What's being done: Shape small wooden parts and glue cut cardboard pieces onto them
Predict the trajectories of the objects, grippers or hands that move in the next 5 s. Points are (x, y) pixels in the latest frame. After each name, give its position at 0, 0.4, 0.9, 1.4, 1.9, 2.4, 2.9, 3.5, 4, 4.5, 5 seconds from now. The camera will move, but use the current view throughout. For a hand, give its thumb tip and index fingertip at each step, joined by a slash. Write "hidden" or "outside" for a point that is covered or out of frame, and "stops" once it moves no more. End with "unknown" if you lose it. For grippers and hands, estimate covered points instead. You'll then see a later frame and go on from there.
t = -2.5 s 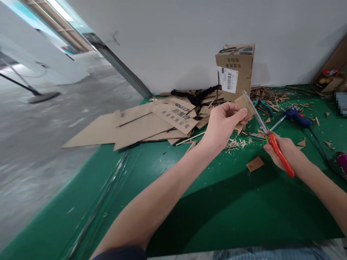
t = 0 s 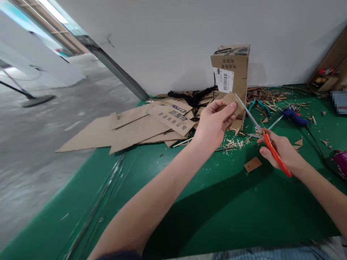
red and yellow scissors: (265, 134) (265, 133) (265, 133) (265, 133) (267, 134) (266, 135) (267, 135) (267, 135) (267, 134) (272, 130) (277, 126)
small plain cardboard piece: (234, 104) (235, 105) (237, 106) (237, 107) (237, 108) (242, 114) (243, 114) (244, 114) (244, 114) (255, 127) (262, 129)
left hand: (237, 104)/(228, 106) (239, 106)/(232, 110) (241, 108)/(233, 112) (241, 108)/(234, 112) (242, 110)/(235, 114) (247, 114)/(239, 118) (248, 116)/(241, 119) (248, 116)/(239, 119) (248, 115)/(239, 118) (260, 132)/(248, 128) (245, 119)/(236, 132)
right hand: (258, 149)/(257, 134) (258, 148)/(257, 137) (258, 149)/(257, 139) (260, 145)/(258, 136) (260, 145)/(260, 139) (259, 151)/(259, 136) (259, 147)/(260, 135) (258, 147)/(261, 137) (259, 143)/(263, 139) (260, 141)/(259, 129) (262, 136)/(264, 126)

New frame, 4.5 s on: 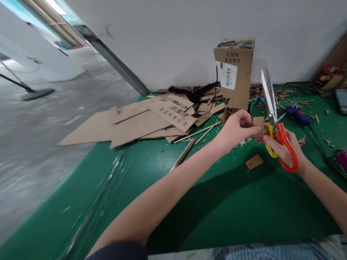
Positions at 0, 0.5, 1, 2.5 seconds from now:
red and yellow scissors: (276, 127) (281, 124) (275, 127) (271, 133)
small plain cardboard piece: (259, 124) (265, 126) (257, 115) (254, 101)
left hand: (264, 129)/(251, 124) (248, 115)/(239, 128) (254, 114)/(249, 116) (250, 108)/(245, 113)

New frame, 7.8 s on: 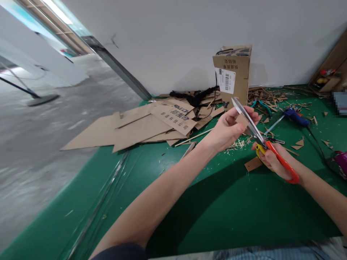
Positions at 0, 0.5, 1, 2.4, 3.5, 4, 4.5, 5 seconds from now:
red and yellow scissors: (265, 144) (275, 134) (284, 126) stops
small plain cardboard piece: (242, 121) (247, 118) (247, 134) (248, 132) (255, 132) (257, 134) (255, 133) (246, 129)
left hand: (246, 126)/(251, 112) (246, 114)/(253, 113) (248, 131)/(254, 129) (255, 136)/(256, 133) (250, 136)/(259, 132) (255, 139)/(259, 132) (253, 135)/(255, 133) (250, 132)/(252, 129)

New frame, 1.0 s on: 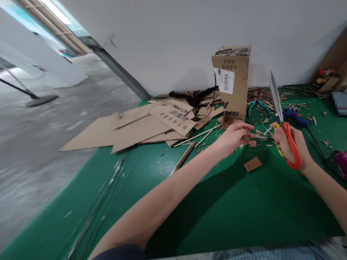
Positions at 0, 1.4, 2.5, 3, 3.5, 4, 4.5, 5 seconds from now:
small plain cardboard piece: (247, 134) (247, 132) (254, 132) (256, 134) (254, 134) (245, 130) (248, 132) (248, 137)
left hand: (248, 132)/(253, 129) (255, 136)/(255, 134) (249, 136)/(258, 132) (254, 139)/(259, 132) (252, 136)/(254, 134) (249, 132)/(251, 129) (250, 135)/(253, 134) (253, 139)/(256, 140)
right hand: (275, 131)/(269, 129) (288, 131)/(288, 121) (269, 138)/(267, 140) (264, 142)/(261, 133) (266, 138)/(265, 140) (284, 130)/(282, 122) (278, 131)/(283, 126) (291, 118)/(298, 114)

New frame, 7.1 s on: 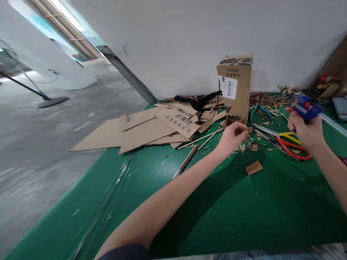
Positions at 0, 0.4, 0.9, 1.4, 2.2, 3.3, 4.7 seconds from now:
small plain cardboard piece: (249, 130) (237, 118) (236, 120) (239, 130) (245, 148) (241, 126) (242, 128)
blue hot glue gun: hidden (282, 130) (281, 131) (282, 130) (282, 130) (278, 137) (276, 137)
cardboard rectangle with a hole: (254, 168) (254, 168) (254, 168) (259, 168) (252, 156) stops
left hand: (248, 132)/(247, 132) (236, 120)/(235, 121) (235, 122)/(234, 123) (256, 169)/(256, 170) (251, 151)/(251, 153) (241, 125)/(236, 125) (241, 127)/(237, 124)

